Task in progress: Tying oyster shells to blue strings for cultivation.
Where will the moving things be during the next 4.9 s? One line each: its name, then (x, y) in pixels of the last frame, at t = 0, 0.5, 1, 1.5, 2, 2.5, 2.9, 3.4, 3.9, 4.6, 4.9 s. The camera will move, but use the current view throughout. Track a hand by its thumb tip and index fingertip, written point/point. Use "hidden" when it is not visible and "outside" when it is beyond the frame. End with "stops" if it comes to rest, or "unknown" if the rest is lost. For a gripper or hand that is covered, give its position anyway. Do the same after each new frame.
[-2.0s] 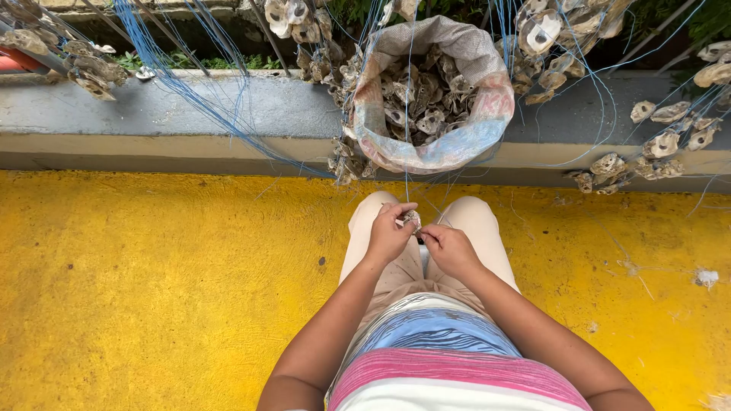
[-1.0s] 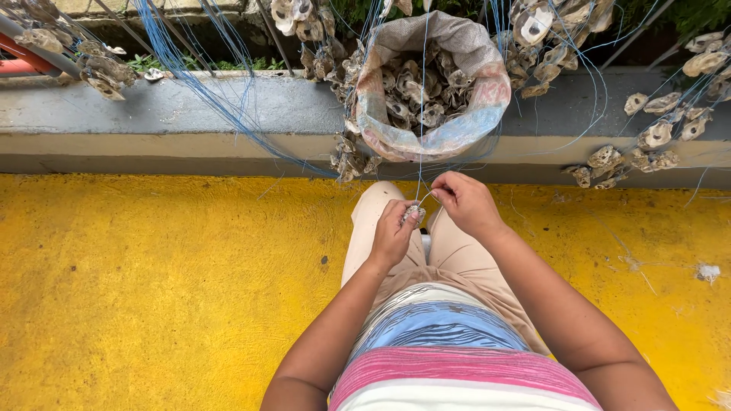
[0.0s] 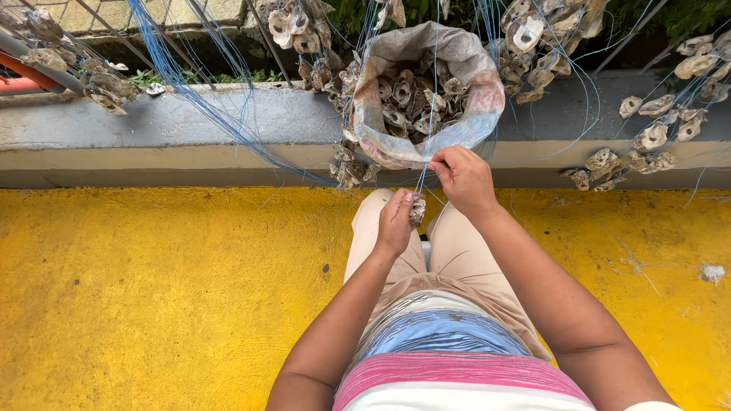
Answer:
small gray oyster shell: (417, 210) (419, 199) (422, 210) (428, 209) (427, 207) (426, 205) (425, 203) (432, 203) (429, 205) (420, 200) (414, 193)
left hand: (410, 194)/(422, 201) (421, 206)/(421, 180) (416, 198)/(429, 204) (421, 194)/(432, 198) (426, 196)/(428, 183) (424, 195)/(426, 194) (424, 193)/(428, 189) (427, 195)/(432, 191) (425, 194)/(431, 189) (417, 187)/(423, 177) (411, 178)/(417, 171)
right hand: (429, 164)/(438, 161) (437, 174)/(444, 172) (444, 159)/(448, 159) (436, 169)/(434, 168) (431, 198)/(432, 179) (431, 191)/(426, 182) (434, 196)/(431, 178) (432, 184)/(433, 179) (434, 193)/(430, 187) (480, 252)/(463, 265) (468, 274)/(451, 263)

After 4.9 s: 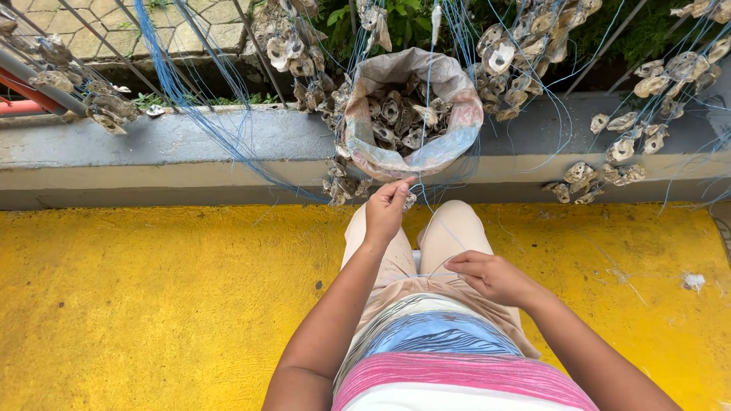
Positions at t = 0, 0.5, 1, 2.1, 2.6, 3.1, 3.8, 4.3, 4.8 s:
small gray oyster shell: (409, 200) (417, 204) (417, 215) hidden (408, 225) (419, 224) (370, 184) hidden hidden
blue string: (421, 188) (427, 189) (417, 186) (415, 177) (412, 180) (412, 193) (403, 214) (508, 158) (503, 151)
beige oyster shell: (426, 114) (426, 114) (426, 114) (426, 114) (426, 114) (426, 114) (355, 141) hidden hidden
left hand: (406, 184)/(412, 178) (418, 190)/(421, 184) (416, 201)/(423, 198) (416, 190)/(418, 201) (412, 192)/(418, 201) (411, 192)/(417, 201) (350, 158)/(359, 164) (396, 98)/(401, 105) (397, 126)/(396, 121)
right hand: (462, 278)/(445, 268) (432, 213)/(431, 214) (421, 240)/(419, 240) (424, 233)/(424, 245) (437, 231)/(434, 244) (421, 253)/(425, 264) (446, 254)/(444, 259) (651, 210)/(621, 227) (544, 153)/(546, 146)

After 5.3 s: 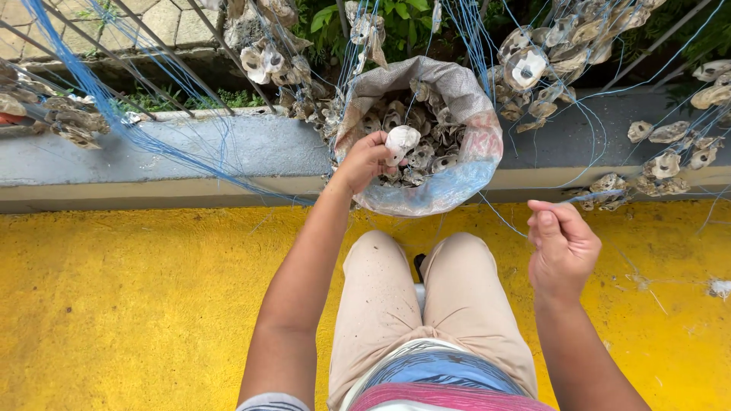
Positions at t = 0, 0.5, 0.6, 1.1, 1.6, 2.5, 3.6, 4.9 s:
white oyster shell: (401, 143) (407, 212) (417, 221) (423, 224) (423, 227) (414, 252) (418, 278) (417, 274)
blue string: (498, 216) (438, 200) (436, 202) (438, 214) (438, 219) (396, 227) (413, 239) (423, 229)
left hand: (392, 153)/(395, 146) (396, 211)/(402, 197) (408, 222)/(410, 201) (414, 228)/(420, 210) (413, 229)/(419, 210) (418, 260)/(418, 247) (419, 281)/(411, 257) (413, 257)/(418, 264)
right hand: (542, 215)/(536, 210) (450, 201)/(446, 192) (445, 203)/(442, 195) (440, 215)/(435, 207) (440, 220)/(434, 213) (456, 288)/(446, 290) (434, 296)/(433, 291) (429, 240)/(428, 238)

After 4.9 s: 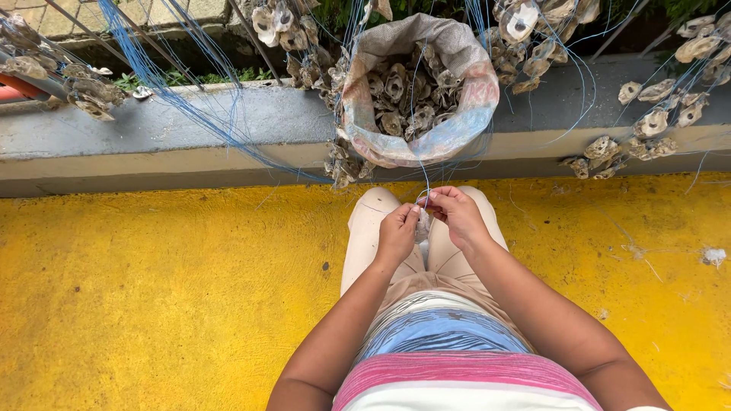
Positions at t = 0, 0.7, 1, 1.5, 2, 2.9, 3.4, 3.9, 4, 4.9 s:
white oyster shell: (421, 225) (419, 219) (423, 222) (426, 226) (421, 224) (419, 237) (401, 238) (411, 236) (407, 237) (401, 217)
blue string: (426, 183) (421, 185) (427, 188) (426, 195) (409, 185) (414, 186) (426, 178) (433, 184) (433, 185) (416, 222)
left hand: (418, 207)/(422, 216) (413, 200)/(418, 199) (420, 200)/(427, 198) (424, 208)/(428, 196) (411, 204)/(415, 203) (415, 210)/(418, 212) (409, 210)/(415, 214) (420, 214)/(418, 215) (416, 214)/(416, 213) (371, 191)/(385, 194)
right hand: (432, 194)/(431, 193) (428, 197)/(427, 195) (458, 182)/(456, 181) (467, 185)/(463, 188) (452, 191)/(449, 196) (442, 194)/(443, 196) (420, 205)/(422, 204) (436, 198)/(435, 196) (442, 201)/(431, 195) (442, 225)/(441, 232)

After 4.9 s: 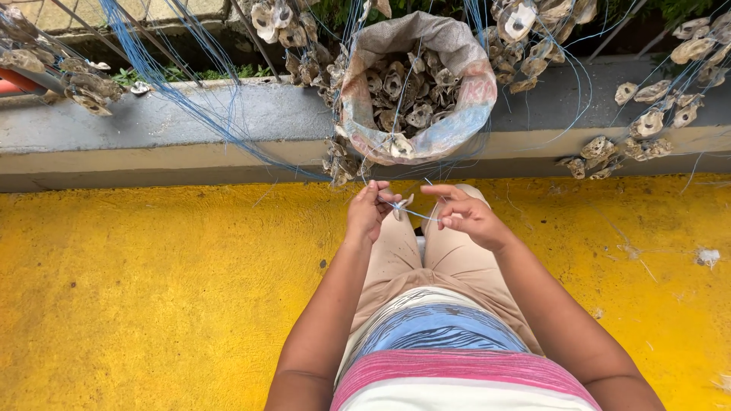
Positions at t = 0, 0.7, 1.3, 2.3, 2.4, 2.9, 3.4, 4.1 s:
small gray oyster shell: (399, 145) (399, 145) (399, 145) (316, 177) (317, 170) (306, 172) (285, 159) (264, 152)
white oyster shell: (401, 208) (403, 214) (394, 221) (310, 273) (315, 265) (310, 260) hidden hidden
blue string: (416, 213) (416, 210) (415, 216) (323, 205) (319, 201) (313, 208) (287, 197) (265, 195)
left hand: (371, 183)/(385, 186) (384, 178)/(398, 182) (363, 178)/(372, 190) (316, 240)/(323, 244) (316, 243)/(319, 247) (309, 240)/(311, 243) (278, 233)/(281, 235) (251, 227)/(253, 230)
right hand: (442, 216)/(441, 222) (441, 195)/(439, 208) (452, 195)/(454, 209) (386, 141)/(377, 129) (397, 138)/(389, 130) (439, 173)/(432, 170) (449, 185)/(443, 183) (421, 129)/(415, 124)

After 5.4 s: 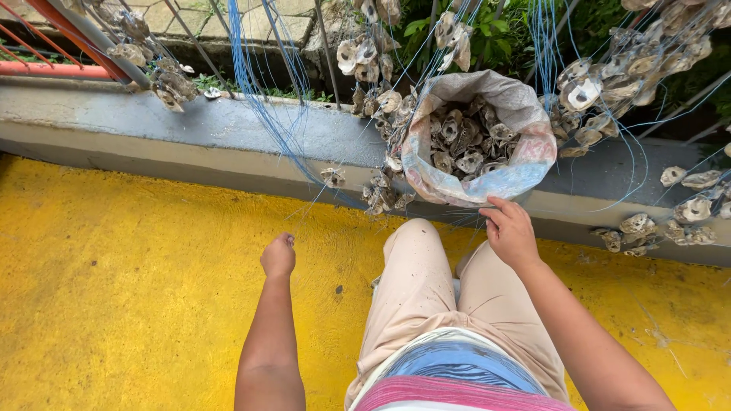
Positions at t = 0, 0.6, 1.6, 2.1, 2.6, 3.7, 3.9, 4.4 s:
small gray oyster shell: (332, 177) (305, 168) (401, 220) (389, 221) (434, 238) (462, 245) stops
white oyster shell: hidden hidden (344, 290) (356, 291) (370, 293) (368, 264) (368, 265) (372, 272)
blue string: (311, 204) (282, 195) (377, 251) (382, 255) (383, 231) (421, 226) (422, 230) (426, 232)
beige oyster shell: hidden hidden (512, 68) (428, 127) (487, 142) stops
left hand: (289, 238)/(290, 238) (254, 230)/(254, 230) (355, 295)/(355, 300) (368, 303)/(372, 311) (375, 276)/(386, 274) (369, 247)/(386, 243) (369, 248)/(387, 244) (374, 254)/(391, 250)
right hand: (491, 224)/(484, 213) (491, 227)/(484, 216) (525, 31)/(518, 28) (442, 134)/(433, 125) (420, 223)/(418, 207) (466, 240)/(460, 235) stops

